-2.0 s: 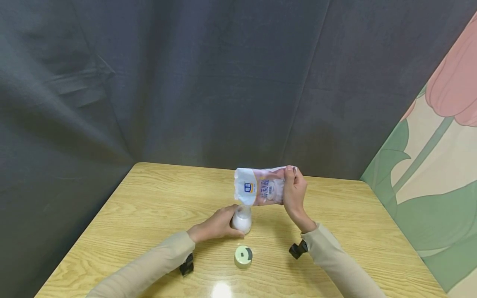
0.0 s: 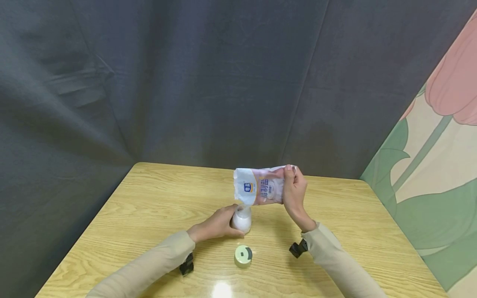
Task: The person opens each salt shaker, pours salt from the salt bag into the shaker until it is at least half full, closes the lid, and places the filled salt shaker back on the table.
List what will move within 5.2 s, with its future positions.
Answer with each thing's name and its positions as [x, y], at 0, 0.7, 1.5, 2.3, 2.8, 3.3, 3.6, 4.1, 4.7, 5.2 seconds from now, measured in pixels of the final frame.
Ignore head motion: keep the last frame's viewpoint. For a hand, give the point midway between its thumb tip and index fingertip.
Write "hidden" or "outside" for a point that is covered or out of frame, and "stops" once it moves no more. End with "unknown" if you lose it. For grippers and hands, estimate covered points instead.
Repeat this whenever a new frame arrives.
right hand: [290, 171] [289, 171] [290, 171] [290, 171] [290, 171] [290, 171] [290, 172] [292, 175] [293, 183] [291, 188]

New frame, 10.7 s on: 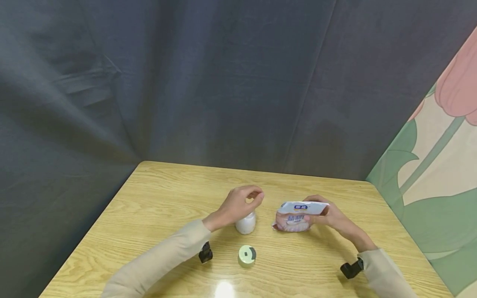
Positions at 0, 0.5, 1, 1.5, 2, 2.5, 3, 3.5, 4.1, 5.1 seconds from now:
pale green shaker lid: [247, 256] [247, 256] [247, 256] [247, 256] [247, 256] [247, 256] [247, 256] [246, 254] [252, 231] [252, 210]
left hand: [269, 195] [263, 194] [258, 196] [254, 201] [254, 208] [254, 215] stops
right hand: [311, 211] [315, 202] [313, 197] [292, 214] [264, 241] [253, 253] [250, 257] [248, 253] [253, 231] [254, 209]

